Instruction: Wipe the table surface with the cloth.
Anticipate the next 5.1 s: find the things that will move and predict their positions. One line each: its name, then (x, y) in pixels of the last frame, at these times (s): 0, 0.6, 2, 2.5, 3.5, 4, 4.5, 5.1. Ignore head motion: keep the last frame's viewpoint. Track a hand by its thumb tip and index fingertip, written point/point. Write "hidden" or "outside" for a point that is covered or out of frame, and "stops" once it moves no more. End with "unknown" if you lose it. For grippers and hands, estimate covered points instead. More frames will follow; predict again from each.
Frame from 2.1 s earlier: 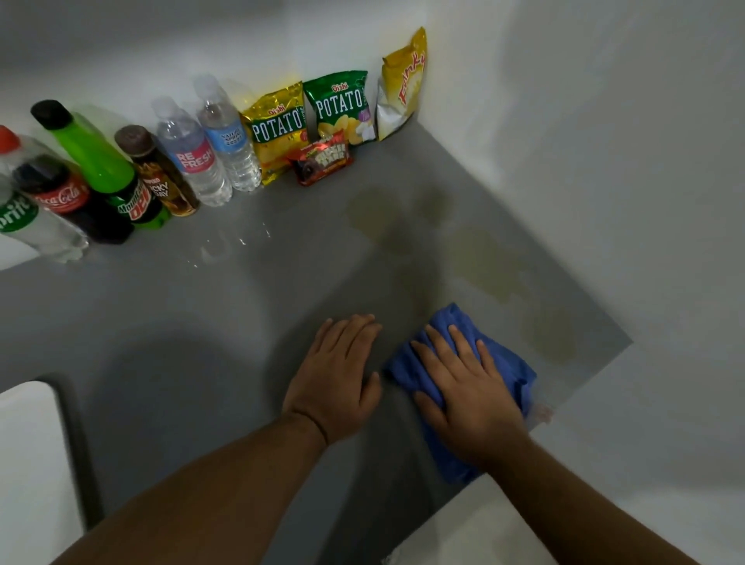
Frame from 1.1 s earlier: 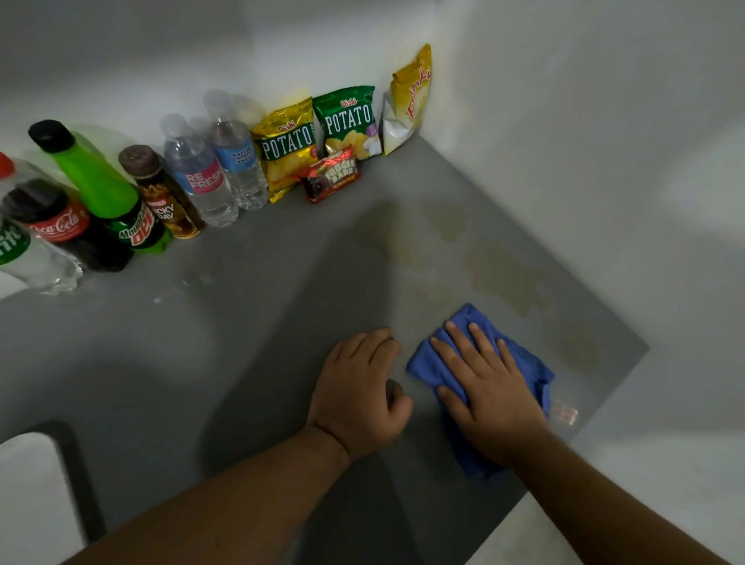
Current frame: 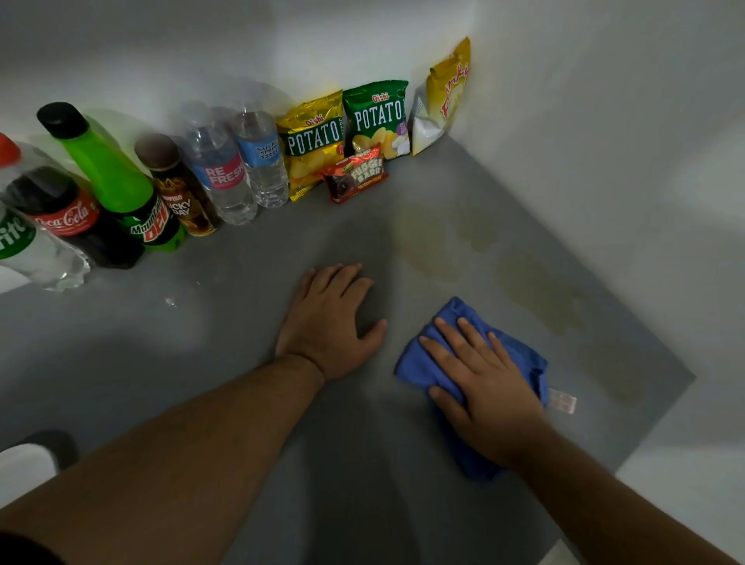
blue cloth: (474, 381) (482, 343) (423, 294) (419, 272) (420, 248) (411, 241) (415, 233) (408, 247)
left hand: (379, 321)/(364, 283) (373, 317)/(365, 282) (331, 272)/(327, 246) stops
right hand: (432, 382)/(427, 335) (445, 339)/(441, 297) (386, 297)/(381, 258) (381, 269)/(379, 235) (382, 241)/(383, 210) (372, 241)/(372, 206) (377, 224)/(378, 195) (372, 246)/(369, 215)

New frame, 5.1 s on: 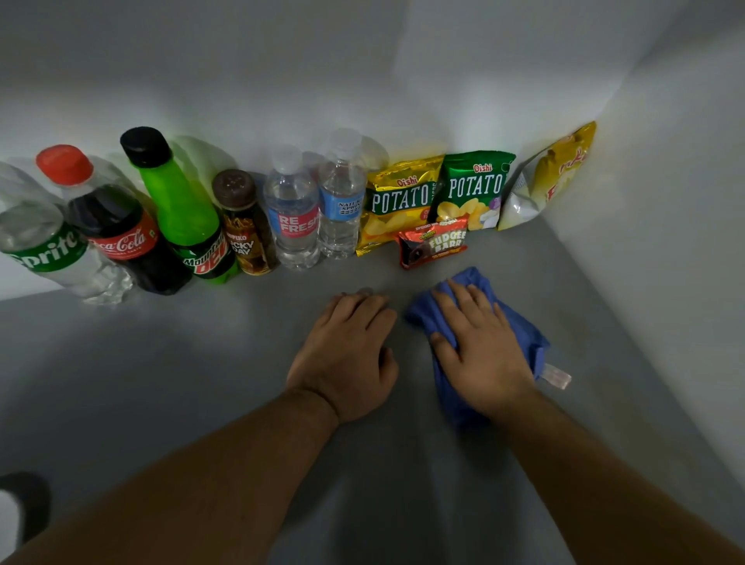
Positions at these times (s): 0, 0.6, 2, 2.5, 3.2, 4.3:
blue cloth: (477, 341) (497, 400) outside outside outside outside
left hand: (387, 350)/(387, 313) (387, 350)/(385, 313) (540, 540)/(549, 504) (544, 541)/(550, 503) (548, 540)/(550, 499) (556, 496)/(555, 453)
right hand: (436, 331)/(438, 290) (454, 382)/(457, 338) outside/(622, 530) outside/(648, 528) outside/(646, 562) outside/(688, 508)

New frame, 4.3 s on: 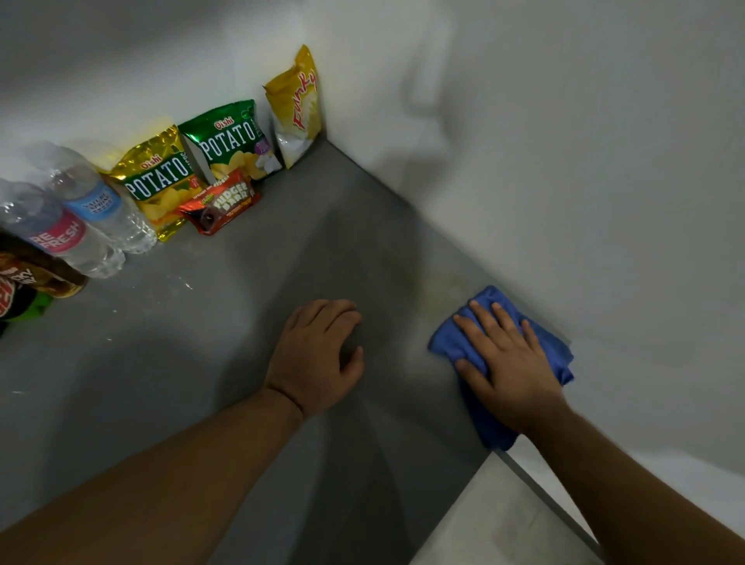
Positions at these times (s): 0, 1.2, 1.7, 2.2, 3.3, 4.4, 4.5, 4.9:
blue cloth: (501, 360) (439, 296) (424, 276) (397, 255) (361, 221) (353, 209) (362, 220) (444, 288)
left hand: (355, 350)/(353, 321) (342, 314)/(337, 284) (331, 292)/(326, 267) (302, 267)/(298, 244) (301, 267)/(297, 247) (300, 267)/(292, 248) (300, 268)/(290, 249) (301, 271)/(293, 257)
right hand: (461, 356)/(462, 315) (398, 286)/(404, 253) (384, 268)/(390, 236) (360, 251)/(361, 220) (325, 215)/(326, 187) (317, 211)/(321, 182) (325, 220)/(331, 190) (407, 288)/(411, 252)

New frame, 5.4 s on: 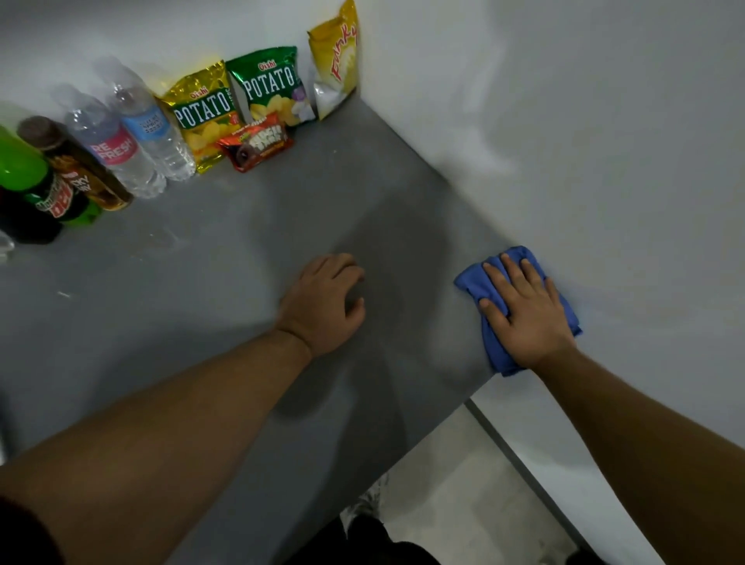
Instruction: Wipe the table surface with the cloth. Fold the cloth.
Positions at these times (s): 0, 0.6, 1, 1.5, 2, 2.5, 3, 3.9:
blue cloth: (518, 308) (415, 392) (281, 483) (190, 556) outside outside outside (124, 466)
left hand: (356, 303)/(354, 281) (255, 402)/(256, 384) (148, 480)/(153, 458) (128, 524)/(137, 500) (79, 550)/(87, 531) outside outside outside
right hand: (487, 297)/(492, 265) (364, 390)/(378, 340) (217, 494)/(241, 427) (177, 513)/(169, 463) (206, 458)/(188, 455) (228, 563)/outside (240, 546)/(210, 551) (89, 523)/(88, 455)

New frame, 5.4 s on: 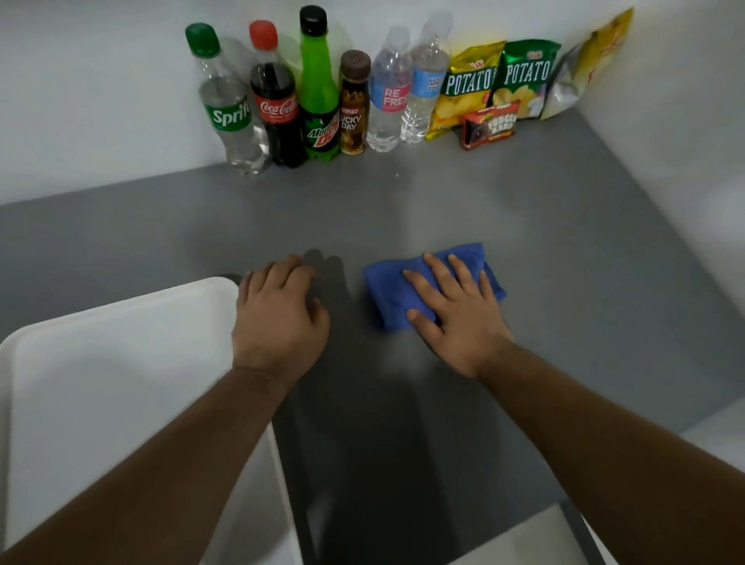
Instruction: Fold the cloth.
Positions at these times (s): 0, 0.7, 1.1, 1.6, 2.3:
blue cloth: (432, 287) (499, 468) (508, 520) outside outside
left hand: (310, 306)/(306, 278) (419, 519)/(427, 483) outside/(453, 553) outside outside
right hand: (412, 311)/(411, 270) (470, 505)/(464, 438) (528, 552)/(484, 498) (434, 553)/(406, 538) outside

